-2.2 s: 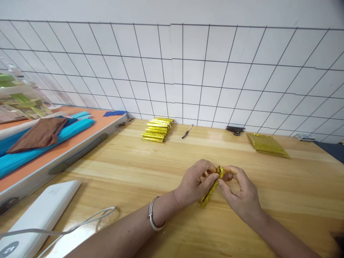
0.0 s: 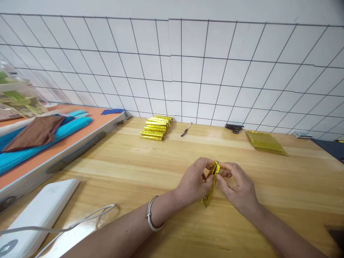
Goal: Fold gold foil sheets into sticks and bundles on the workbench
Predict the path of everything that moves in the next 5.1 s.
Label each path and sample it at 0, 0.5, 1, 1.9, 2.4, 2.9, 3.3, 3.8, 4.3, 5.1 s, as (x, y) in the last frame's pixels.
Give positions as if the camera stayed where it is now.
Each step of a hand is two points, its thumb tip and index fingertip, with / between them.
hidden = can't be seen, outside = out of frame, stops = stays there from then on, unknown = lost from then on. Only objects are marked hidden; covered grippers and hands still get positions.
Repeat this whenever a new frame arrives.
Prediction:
folded gold foil stick: (212, 183) (211, 182) (212, 178) (215, 172) (214, 172) (215, 173) (217, 173) stops
left hand: (212, 177)/(216, 168) (212, 176)/(216, 168) (212, 176)/(216, 168) (213, 178)/(218, 171) (212, 176)/(216, 173) (215, 178)/(216, 171) (215, 178)/(217, 171) (215, 178)/(216, 172) (215, 179)/(215, 177) (215, 180)/(216, 177)

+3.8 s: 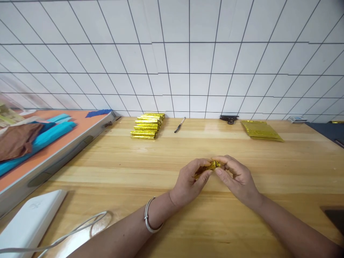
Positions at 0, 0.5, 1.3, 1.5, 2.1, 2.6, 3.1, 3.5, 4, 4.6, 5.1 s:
folded gold foil stick: (211, 167) (212, 167) (212, 169) (211, 166) (203, 168) (204, 165) (200, 157) (198, 158) (208, 167) (211, 167) (211, 167)
left hand: (210, 173)/(211, 167) (210, 174)/(210, 172) (209, 175)/(211, 172) (207, 171)/(210, 169) (202, 169)/(208, 171) (205, 167)/(210, 167) (196, 151)/(195, 148) (205, 162)/(202, 157) (212, 177)/(215, 162) (206, 168)/(213, 163) (208, 165)/(215, 165)
right hand: (218, 171)/(213, 161) (217, 170)/(213, 162) (217, 173)/(214, 166) (221, 169)/(213, 162) (216, 172)/(212, 169) (219, 171)/(218, 174) (221, 170)/(217, 168) (220, 169)/(213, 160) (221, 172)/(212, 163) (222, 167)/(216, 158) (222, 167)/(217, 156)

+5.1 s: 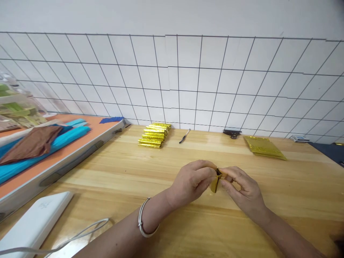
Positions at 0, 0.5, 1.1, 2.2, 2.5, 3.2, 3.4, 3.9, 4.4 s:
left hand: (212, 179)/(218, 179) (214, 178)/(219, 178) (214, 179)/(220, 179) (212, 177)/(215, 178) (210, 175)/(214, 176) (212, 175)/(215, 175) (212, 175)/(215, 177) (209, 174)/(211, 175) (211, 175)/(214, 179)
right hand: (225, 181)/(221, 170) (223, 181)/(221, 168) (223, 182)/(222, 174) (220, 182)/(219, 181) (219, 181)/(217, 181) (219, 180)/(218, 180) (219, 180)/(218, 181) stops

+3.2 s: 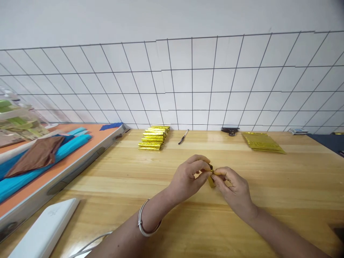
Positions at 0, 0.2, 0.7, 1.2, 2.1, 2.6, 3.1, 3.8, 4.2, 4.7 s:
folded gold foil stick: (212, 177) (212, 177) (212, 177) (211, 177) (210, 177) (211, 176) (210, 177) (211, 179) (209, 181) (208, 184)
right hand: (216, 177)/(215, 177) (216, 177)/(215, 178) (215, 177)/(213, 177) (214, 178)/(213, 180) (215, 178)/(214, 179) (214, 177)/(213, 178) (214, 176)/(213, 178) (214, 177)/(214, 178) (213, 179)/(208, 174) (213, 180)/(208, 172)

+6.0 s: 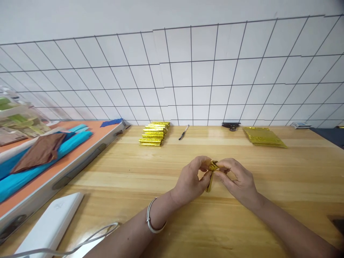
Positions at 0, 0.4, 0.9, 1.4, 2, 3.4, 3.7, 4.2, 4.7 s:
folded gold foil stick: (211, 176) (208, 174) (206, 171) (203, 174) (201, 173) (209, 189) (209, 186) (208, 184) (206, 185)
left hand: (209, 173)/(211, 164) (213, 179)/(215, 167) (206, 176)/(212, 170) (200, 177)/(206, 173) (201, 177)/(205, 171) (209, 181)/(206, 177) (209, 178)/(206, 177) (205, 174)/(206, 166) (204, 172)/(204, 170)
right hand: (219, 172)/(217, 166) (220, 172)/(219, 170) (215, 175)/(215, 174) (212, 177)/(210, 175) (212, 176)/(213, 172) (214, 175)/(211, 164) (213, 177)/(211, 164) (213, 180)/(208, 163) (211, 180)/(212, 180)

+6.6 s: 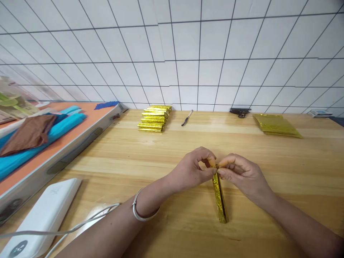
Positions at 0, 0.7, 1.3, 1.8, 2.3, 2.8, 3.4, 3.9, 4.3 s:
folded gold foil stick: (219, 193) (218, 161) (216, 163) (216, 164) (218, 163) (216, 164) (216, 164) (217, 161) (211, 160)
left hand: (216, 171)/(215, 169) (219, 168)/(218, 153) (223, 171)/(220, 162) (219, 168)/(220, 162) (221, 171)/(221, 158) (223, 172)/(218, 165) (220, 170)/(221, 164) (219, 167)/(220, 157) (197, 159)/(197, 155)
right hand: (220, 171)/(221, 168) (221, 170)/(221, 166) (225, 172)/(219, 165) (222, 173)/(218, 164) (223, 173)/(218, 163) (225, 173)/(217, 165) (223, 171)/(215, 163) (224, 169)/(217, 159) (226, 168)/(222, 149)

